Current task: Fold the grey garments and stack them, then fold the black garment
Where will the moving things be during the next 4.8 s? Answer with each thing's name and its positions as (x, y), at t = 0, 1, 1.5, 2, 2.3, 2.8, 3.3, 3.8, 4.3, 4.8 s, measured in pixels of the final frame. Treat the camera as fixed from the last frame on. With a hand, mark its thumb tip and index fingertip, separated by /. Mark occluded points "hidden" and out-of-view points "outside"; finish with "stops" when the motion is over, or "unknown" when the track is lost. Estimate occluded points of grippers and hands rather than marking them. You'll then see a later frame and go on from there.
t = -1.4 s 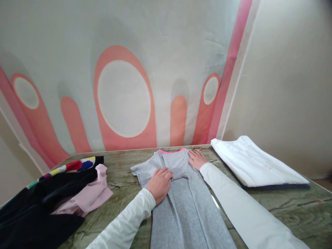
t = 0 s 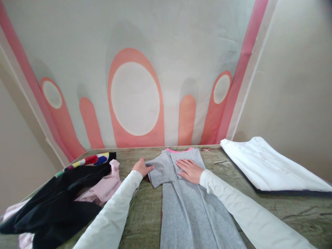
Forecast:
left hand: (152, 167)/(146, 161) (165, 156)/(168, 154) (170, 160)/(168, 153) (164, 155)/(162, 149) (165, 153)/(164, 151) (167, 152)/(165, 152) (165, 151)/(164, 150) (165, 150)/(164, 151) (163, 152)/(161, 154) (162, 155)/(160, 158)
right hand: (179, 173)/(176, 164) (198, 162)/(192, 161) (194, 154)/(194, 148) (193, 157)/(193, 152) (193, 157)/(191, 153) (192, 158)/(191, 152) stops

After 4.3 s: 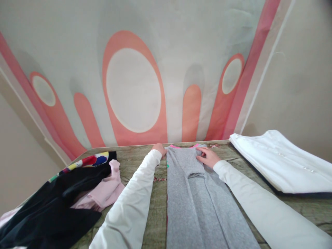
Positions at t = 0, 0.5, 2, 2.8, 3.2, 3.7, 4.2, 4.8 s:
grey T-shirt with pink collar: (197, 196) (197, 196) (197, 198) (198, 203) (197, 201) (197, 197) (197, 200) (198, 206)
left hand: (167, 150)/(164, 151) (165, 153)/(163, 156) (189, 172)/(188, 162) (188, 178)/(190, 177) (194, 182)/(198, 174) (195, 182)/(198, 171) (177, 171)/(174, 160) (184, 219)/(185, 192)
right hand: (198, 157)/(196, 149) (198, 157)/(196, 150) (197, 170)/(191, 160) (202, 175)/(199, 175) (202, 174)/(195, 165) (194, 162)/(191, 153) (204, 163)/(201, 154) (216, 192)/(207, 174)

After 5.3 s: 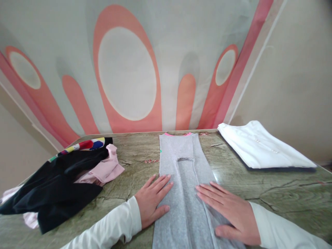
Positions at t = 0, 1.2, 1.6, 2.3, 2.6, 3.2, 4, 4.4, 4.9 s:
grey T-shirt with pink collar: (185, 180) (186, 177) (186, 176) (184, 155) (185, 155) (185, 154) (185, 154) (184, 154) (181, 153)
left hand: (171, 210)/(175, 185) (169, 231)/(180, 226) (171, 214)/(183, 204) (170, 138)/(172, 136) (167, 138)/(168, 134) (163, 143)/(165, 137) (182, 154)/(182, 145) (178, 153)/(175, 142) (170, 144)/(165, 134)
right hand: (215, 234)/(199, 196) (223, 227)/(216, 226) (216, 202)/(207, 205) (196, 144)/(194, 145) (197, 140)/(196, 139) (197, 138)/(196, 134) (196, 140)/(193, 134) (198, 138)/(198, 134) (191, 137)/(196, 133)

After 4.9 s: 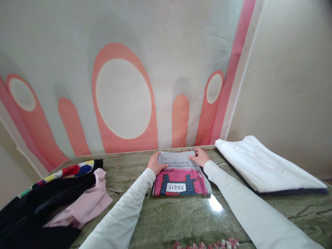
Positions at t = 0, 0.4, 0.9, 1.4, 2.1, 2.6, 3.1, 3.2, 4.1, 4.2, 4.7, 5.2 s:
grey T-shirt with pink collar: (180, 174) (180, 167) (188, 167) (183, 205) (184, 204) (184, 205) (185, 204) stops
left hand: (167, 165)/(161, 153) (164, 155)/(157, 148) (162, 175)/(179, 151) (180, 175)/(182, 166) (173, 167)/(171, 168) (157, 160)/(156, 162) (149, 169)/(147, 161) (159, 165)/(159, 160) (172, 153)/(170, 153) (170, 153)/(169, 151) (168, 155)/(168, 152) (166, 158)/(166, 153)
right hand: (190, 156)/(194, 150) (187, 149)/(189, 145) (220, 162)/(215, 156) (209, 198)/(201, 192) (189, 180)/(191, 176) (189, 180)/(188, 175) (188, 177)/(187, 176) (188, 176)/(188, 176) (192, 169)/(190, 170) (196, 165)/(193, 163) (195, 166)/(192, 158) (191, 170)/(189, 161)

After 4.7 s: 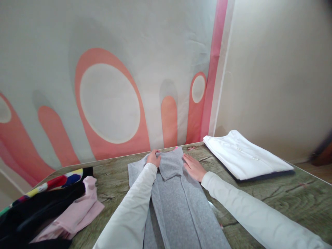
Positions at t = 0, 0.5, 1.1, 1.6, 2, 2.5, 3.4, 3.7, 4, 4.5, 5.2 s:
grey T-shirt with pink collar: (176, 199) (176, 199) (176, 196) (176, 198) (177, 201) (177, 204) (178, 207) (178, 208) (177, 210) stops
left hand: (159, 156)/(159, 153) (158, 159)/(158, 154) (179, 178)/(182, 174) (177, 175)/(181, 175) (178, 175)/(179, 177) (178, 177)/(180, 177) (180, 180)/(180, 181) (183, 184)/(185, 184) (184, 191)/(185, 193) (188, 199)/(192, 199) (208, 248)/(217, 235)
right hand: (185, 164)/(183, 156) (181, 168)/(180, 160) (181, 157)/(178, 152) (181, 154)/(180, 149) (183, 161)/(180, 154) (191, 174)/(186, 166) unknown

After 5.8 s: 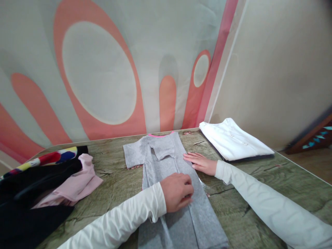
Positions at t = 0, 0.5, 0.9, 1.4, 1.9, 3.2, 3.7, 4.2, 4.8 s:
grey T-shirt with pink collar: (172, 183) (171, 184) (172, 183) (175, 184) (174, 177) (166, 175) (162, 170) (162, 165) (165, 161)
left hand: (192, 203)/(193, 197) (198, 206)/(202, 187) outside/(221, 221) (200, 222)/(206, 199) (180, 219)/(178, 212) outside (128, 223)/(132, 220) (112, 214)/(112, 204) (118, 203)/(119, 203)
right hand: (192, 166)/(184, 158) (192, 166)/(185, 155) (184, 162)/(180, 151) (189, 162)/(188, 151) (190, 161)/(191, 151) (189, 163)/(193, 157) (176, 166)/(185, 159) (184, 147)/(189, 148) (207, 146)/(204, 146)

